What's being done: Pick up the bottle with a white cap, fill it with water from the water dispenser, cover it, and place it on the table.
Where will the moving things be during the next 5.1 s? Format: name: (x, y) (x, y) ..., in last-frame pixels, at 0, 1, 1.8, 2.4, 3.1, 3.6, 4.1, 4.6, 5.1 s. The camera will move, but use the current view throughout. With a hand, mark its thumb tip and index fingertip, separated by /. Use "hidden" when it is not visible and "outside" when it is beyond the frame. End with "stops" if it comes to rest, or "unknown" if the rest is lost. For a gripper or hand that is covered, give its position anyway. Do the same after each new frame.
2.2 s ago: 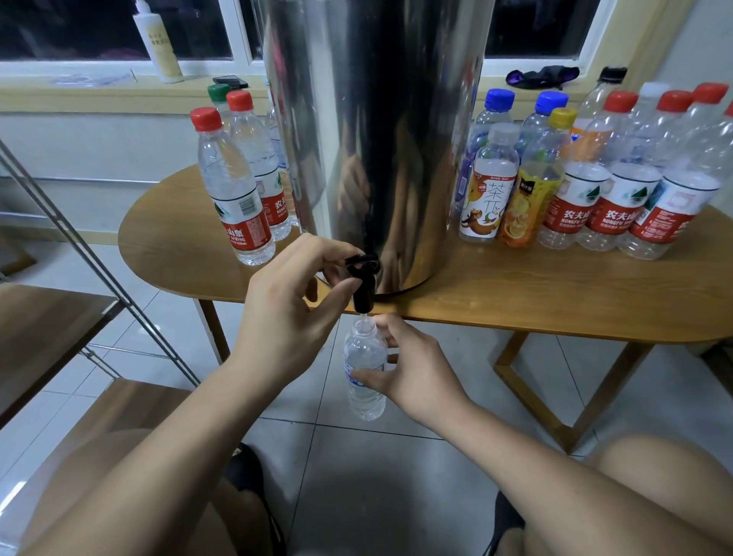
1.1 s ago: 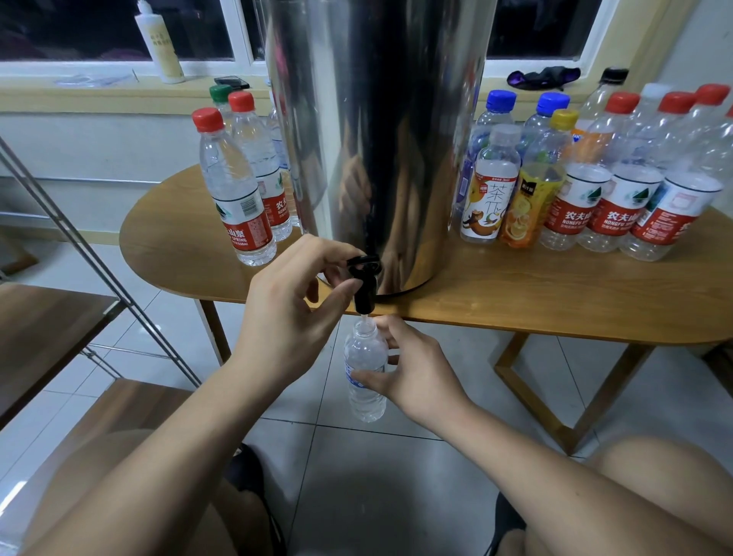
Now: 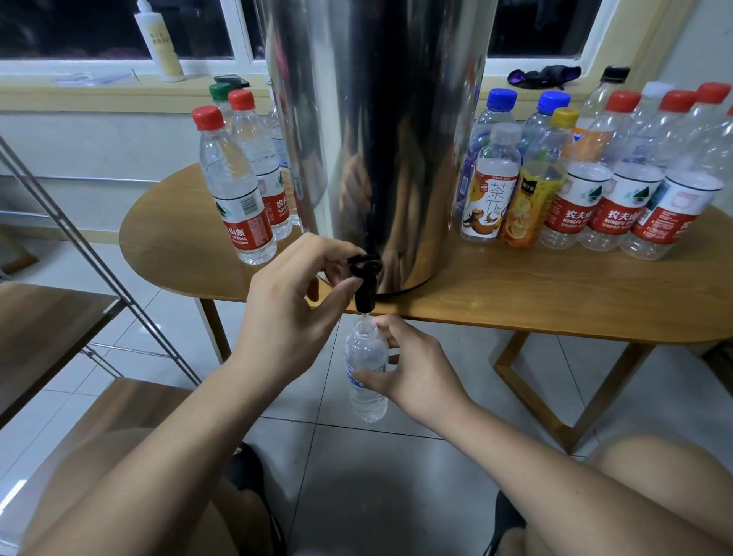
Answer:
clear water bottle with blue label: (366, 371) (367, 372) (367, 372) (367, 373) (369, 374) (371, 380) (374, 380) (366, 388) (371, 391)
white water bottle cap: hidden hidden hidden hidden (299, 286) (300, 293) (309, 295) (354, 337) (363, 338)
left hand: (351, 282)/(352, 259) (351, 282)/(354, 258) (351, 281)/(354, 259) (350, 282)/(354, 255) (315, 285)/(316, 264) (309, 297)/(314, 291) (318, 297)/(318, 287) (361, 350)/(354, 332) (362, 351)/(377, 333)
right hand: (352, 374)/(368, 324) (351, 373)/(369, 324) (352, 374)/(368, 324) (352, 373)/(368, 323) (354, 373)/(374, 324) (357, 382)/(374, 329) (360, 382)/(377, 330) (351, 391)/(365, 342) (355, 393)/(367, 345)

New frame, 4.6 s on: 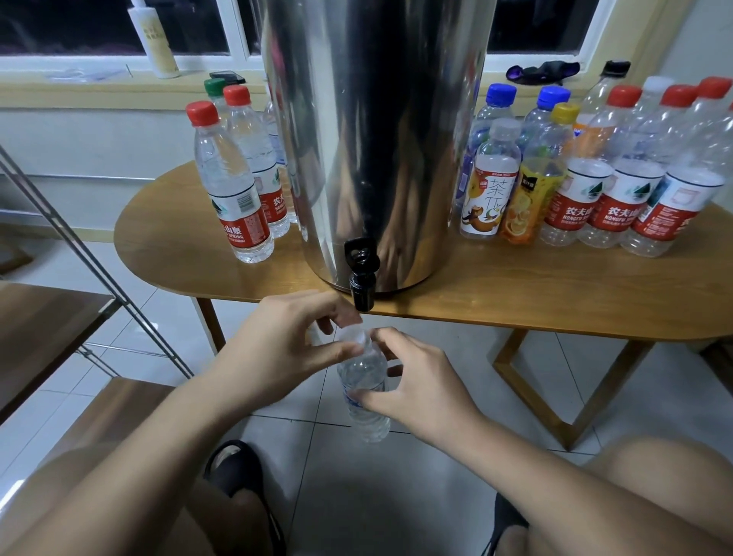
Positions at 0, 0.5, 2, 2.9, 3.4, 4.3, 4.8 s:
clear water bottle with blue label: (365, 387) (370, 391) (386, 382) (402, 345) (347, 295) (263, 203) (267, 200)
white water bottle cap: (353, 336) (362, 337) (380, 327) (415, 276) (356, 203) (240, 125) (245, 125)
left hand: (360, 350)/(353, 331) (361, 351)/(376, 332) (367, 339)/(366, 321) (395, 382)/(388, 333) (351, 339)/(335, 274) (284, 231)/(252, 200) (289, 240)/(248, 226)
right hand: (350, 391)/(364, 341) (355, 393)/(366, 344) (374, 385)/(375, 330) (394, 348)/(411, 281) (444, 290)/(432, 263) (447, 279)/(447, 271) (493, 192)/(500, 173)

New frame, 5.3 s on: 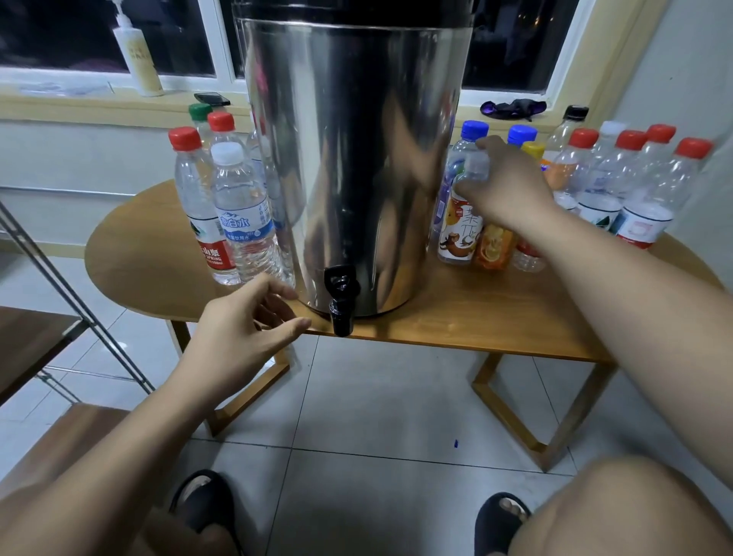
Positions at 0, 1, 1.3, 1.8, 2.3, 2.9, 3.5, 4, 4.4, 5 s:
tea bottle with white and red label: (462, 213) (422, 319) (401, 344) (371, 395) (372, 412) (366, 423) (370, 417) (369, 418) (366, 418) (360, 409)
white tea bottle cap: (476, 162) (438, 275) (417, 312) (382, 344) (365, 366) (345, 395) (341, 385) (335, 388) (306, 344) (289, 311)
left hand: (308, 324)/(296, 306) (337, 364)/(324, 337) (352, 397)/(344, 355) (364, 419)/(353, 382) (343, 399)/(344, 359) (343, 417)/(365, 379) (358, 411)/(348, 359) (343, 409)/(352, 375) (327, 354)/(305, 339) (309, 324)/(290, 301)
right hand: (458, 182)/(477, 144) (432, 300)/(442, 261) (414, 331)/(426, 290) (364, 390)/(397, 314) (352, 429)/(369, 374) (348, 447)/(360, 393) (348, 441)/(366, 388) (347, 442)/(363, 392) (347, 441)/(366, 387) (341, 430)/(363, 377)

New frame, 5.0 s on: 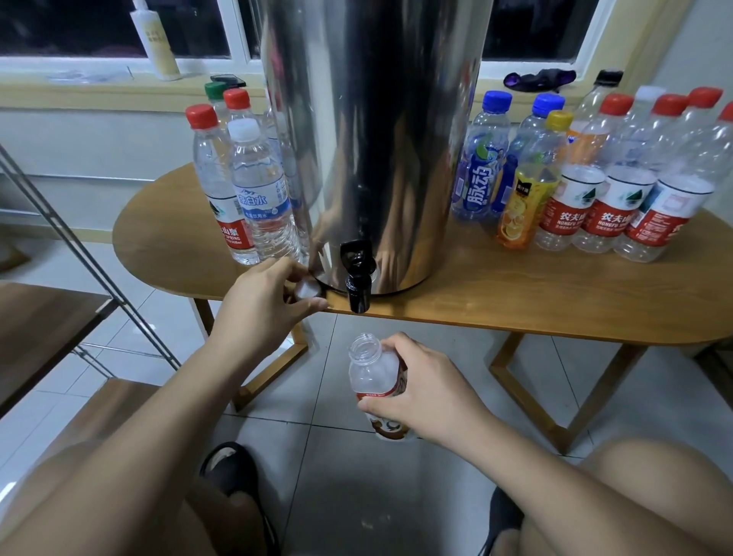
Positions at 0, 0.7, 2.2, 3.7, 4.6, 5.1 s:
tea bottle with white and red label: (377, 384) (370, 372) stops
left hand: (326, 302)/(307, 280) (355, 279)/(346, 247) (346, 273)/(343, 265) (344, 274)/(340, 271) (347, 272)/(343, 266) (347, 270)/(344, 260)
right hand: (358, 404)/(380, 354) (353, 388)/(377, 342) (348, 383)/(370, 341) stops

